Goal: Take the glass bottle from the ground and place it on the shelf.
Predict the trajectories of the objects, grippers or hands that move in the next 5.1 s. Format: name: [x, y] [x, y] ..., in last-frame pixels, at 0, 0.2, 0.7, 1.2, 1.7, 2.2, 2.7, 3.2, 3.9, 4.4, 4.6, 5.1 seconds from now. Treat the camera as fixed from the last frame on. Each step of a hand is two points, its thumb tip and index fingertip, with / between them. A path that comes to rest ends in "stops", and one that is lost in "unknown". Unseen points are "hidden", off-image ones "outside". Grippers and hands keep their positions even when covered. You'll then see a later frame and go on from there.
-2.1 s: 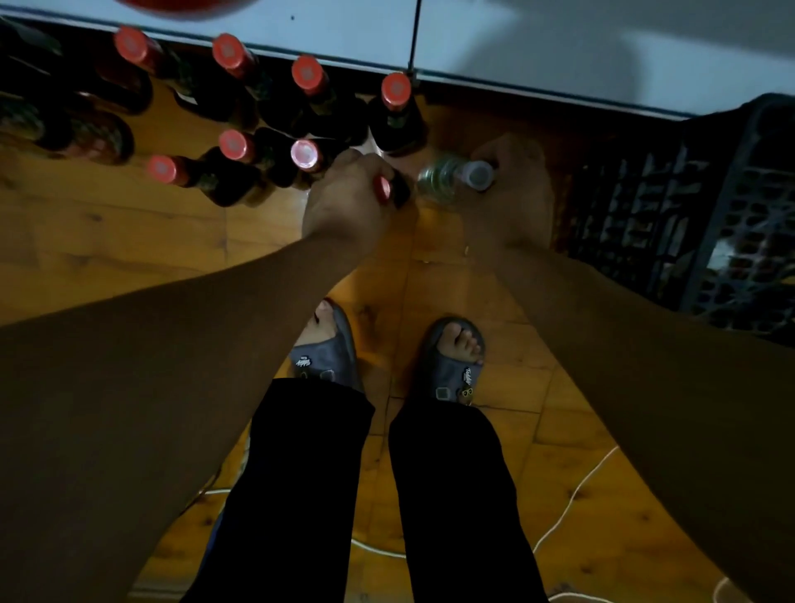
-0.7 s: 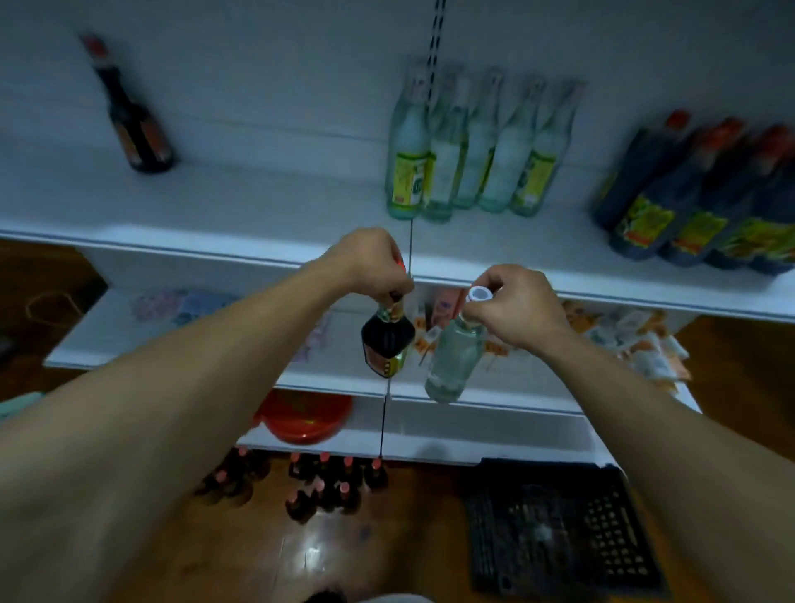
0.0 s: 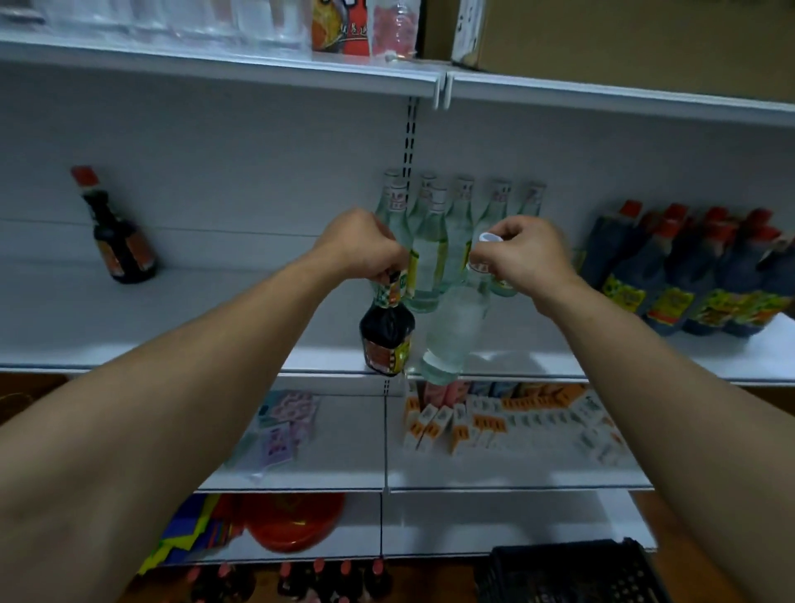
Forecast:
clear glass bottle: [456, 318] [466, 306] [469, 290] [474, 272] [465, 260] stops
clear glass bottle: [524, 218] [524, 218] [524, 218] [524, 218] [524, 218] [524, 218] [522, 241] [506, 253] [497, 260] stops
small soy sauce bottle: [388, 328] [403, 310] [413, 302] [413, 294] [423, 288] [440, 282] [442, 282] [438, 284] [438, 285] [382, 289] [332, 286] [293, 250]
left hand: [404, 260]/[397, 264] [414, 251]/[409, 257] [429, 275]/[422, 250] [427, 291]/[415, 276] [436, 288]/[426, 274] [456, 280]/[442, 267] [455, 280]/[441, 268] [450, 283]/[441, 271] [450, 282]/[444, 271] [402, 289]/[385, 275] [341, 292]/[333, 270] [292, 263]/[292, 240]
right hand: [472, 255]/[480, 255] [474, 246]/[479, 240] [460, 255]/[468, 245] [471, 243]/[483, 252] [460, 229]/[470, 248] [511, 247]/[516, 255] [506, 259]/[525, 250] [494, 272]/[509, 257] [471, 296]/[479, 284] [375, 323]/[389, 296] [323, 314]/[340, 287] [290, 271]/[307, 260]

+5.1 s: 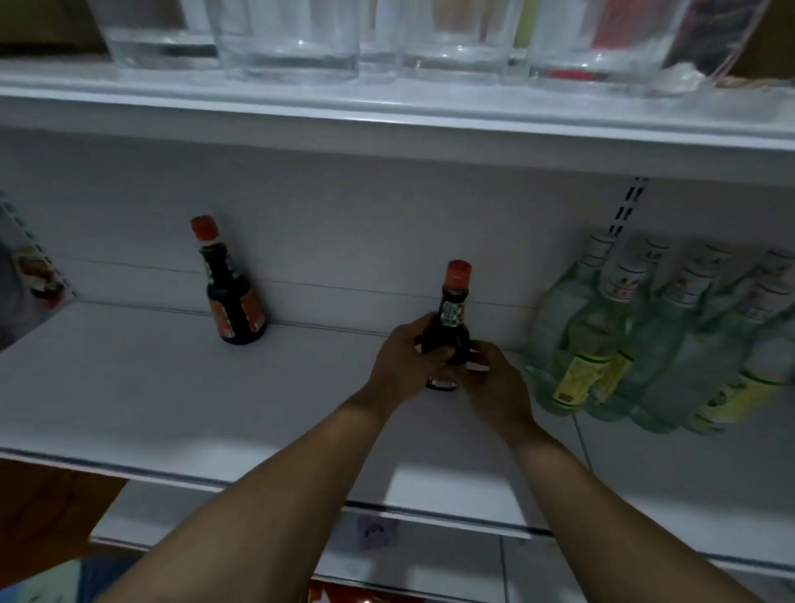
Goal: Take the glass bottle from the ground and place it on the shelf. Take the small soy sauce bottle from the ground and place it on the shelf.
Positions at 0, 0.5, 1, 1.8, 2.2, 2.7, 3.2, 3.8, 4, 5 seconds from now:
small soy sauce bottle: [447, 331] [447, 315] [453, 310] hidden hidden hidden hidden hidden [450, 308] [450, 308]
small soy sauce bottle: hidden hidden hidden outside outside outside outside outside outside [398, 453]
small soy sauce bottle: hidden hidden hidden outside outside outside outside outside outside [506, 459]
left hand: [449, 352]/[447, 318] [453, 327]/[439, 295] [450, 340]/[420, 316] outside outside outside outside outside outside [411, 411]/[414, 386]
right hand: [444, 361]/[460, 341] [454, 342]/[462, 322] [463, 353]/[477, 343] outside outside outside outside outside outside [538, 397]/[532, 377]

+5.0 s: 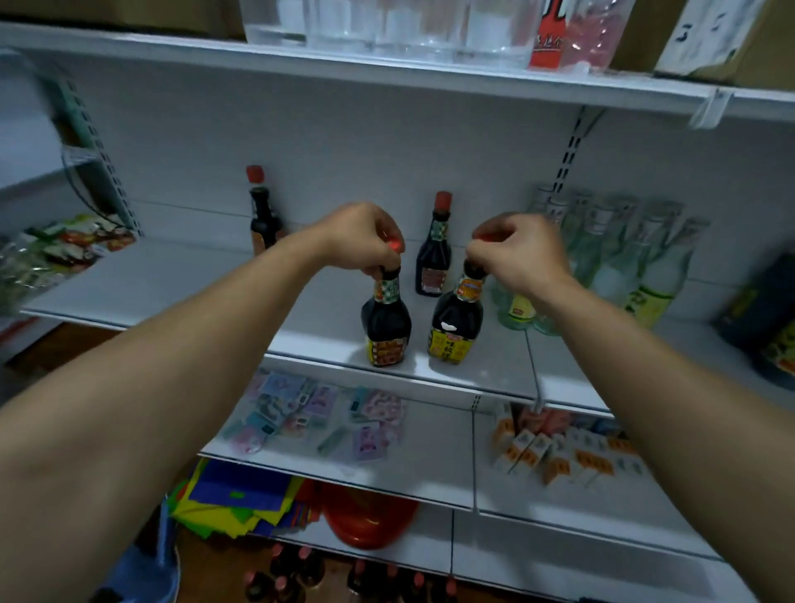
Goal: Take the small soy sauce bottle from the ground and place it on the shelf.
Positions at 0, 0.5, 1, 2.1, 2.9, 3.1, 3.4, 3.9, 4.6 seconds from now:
small soy sauce bottle: [386, 316] [402, 300] [399, 276] [400, 248] stops
small soy sauce bottle: [457, 316] [458, 306] [473, 288] [470, 257] [470, 256] [468, 253] [469, 261] stops
left hand: [394, 262]/[397, 253] [415, 280]/[413, 258] [406, 266]/[398, 249] [405, 243]/[398, 233] [405, 251]/[390, 233] [402, 255]/[387, 250] [419, 309]/[399, 329] [424, 511]/[392, 533] outside
right hand: [466, 244]/[466, 238] [462, 257]/[468, 249] [466, 280]/[477, 276] [463, 249]/[477, 245] [461, 247]/[486, 242] [462, 247]/[491, 244] [454, 281]/[463, 283] [434, 429]/[443, 434] [419, 586]/[424, 577]

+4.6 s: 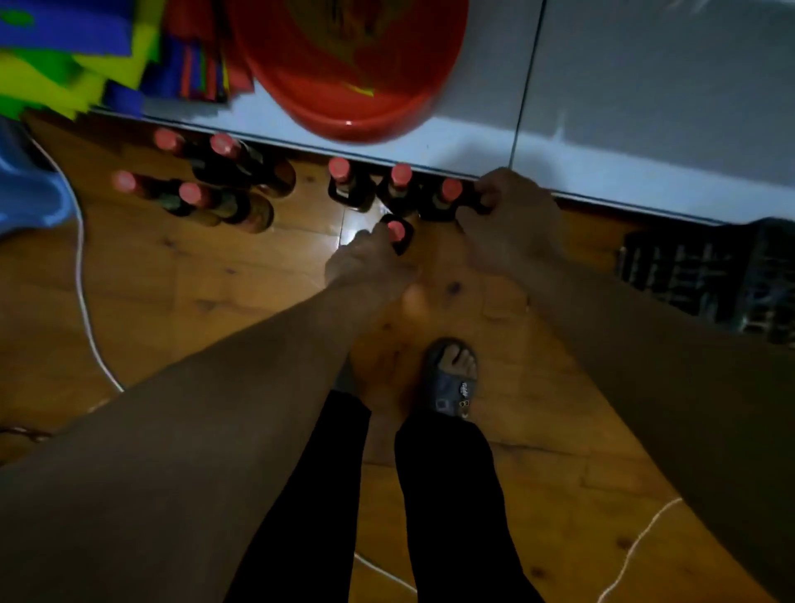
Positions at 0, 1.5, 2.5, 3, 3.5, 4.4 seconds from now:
small soy sauce bottle: [396, 234] [342, 143] hidden hidden hidden hidden
small soy sauce bottle: [441, 199] [546, 140] hidden hidden hidden hidden
left hand: [414, 263]/[389, 235] [336, 103]/[279, 55] unknown
right hand: [461, 201]/[473, 184] [657, 31]/outside unknown

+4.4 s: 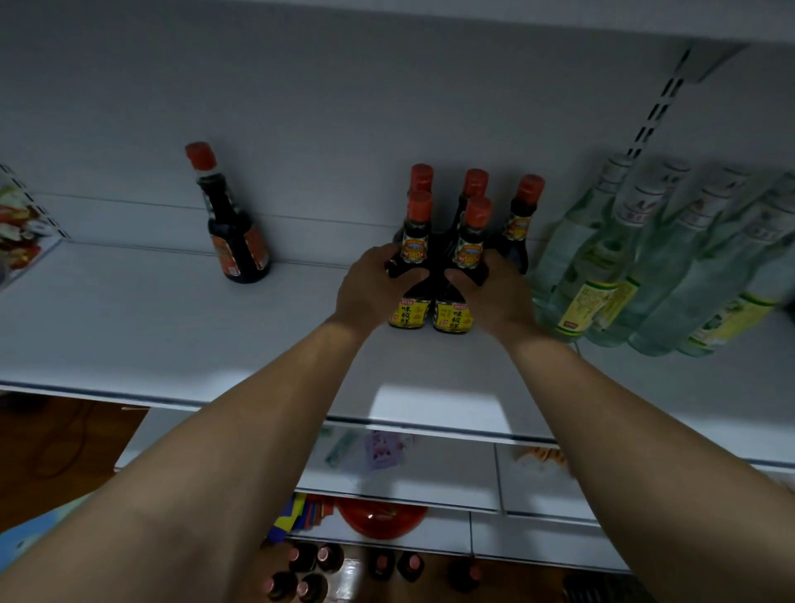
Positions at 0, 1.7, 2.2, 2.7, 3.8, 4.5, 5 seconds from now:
small soy sauce bottle: [412, 271] [445, 268] stops
small soy sauce bottle: [411, 566] [411, 566] [411, 566] [411, 566] [442, 601] [427, 587] [457, 424]
small soy sauce bottle: [466, 574] [466, 574] [466, 574] [466, 574] outside outside [551, 445]
left hand: [424, 268]/[416, 251] [451, 578]/[425, 581] outside/[425, 596] [427, 578]/[413, 546] outside/[445, 587] [459, 538]/[464, 498] [505, 328]/[497, 298]
right hand: [448, 267]/[467, 259] [478, 516]/[490, 521] unknown

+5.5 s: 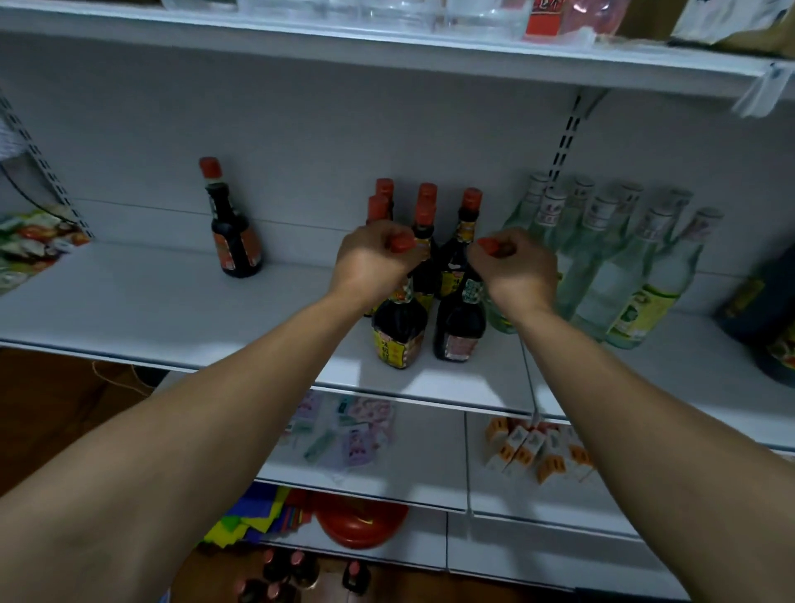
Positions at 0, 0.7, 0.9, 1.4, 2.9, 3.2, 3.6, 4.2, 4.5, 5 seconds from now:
small soy sauce bottle: [399, 317] [402, 310] [400, 309] [385, 307] [359, 290] [363, 292] [363, 292] hidden hidden hidden
small soy sauce bottle: [463, 313] [461, 304] [463, 296] [459, 275] [459, 275] [458, 280] [458, 280] hidden hidden hidden
left hand: [420, 247]/[413, 234] [419, 308]/[402, 280] [415, 308]/[401, 279] [404, 303]/[386, 276] [371, 289]/[339, 270] [332, 328]/[321, 320] [312, 501]/[294, 514] outside/[299, 596] [311, 580]/[298, 564] [298, 563]/[301, 549]
right hand: [474, 248]/[485, 260] [457, 291]/[472, 281] [459, 283]/[477, 276] [454, 266]/[469, 259] [457, 263]/[480, 255] [445, 289]/[472, 278] [370, 407]/[385, 403] [354, 572]/[364, 564] [348, 586]/[356, 575] [347, 574]/[353, 559]

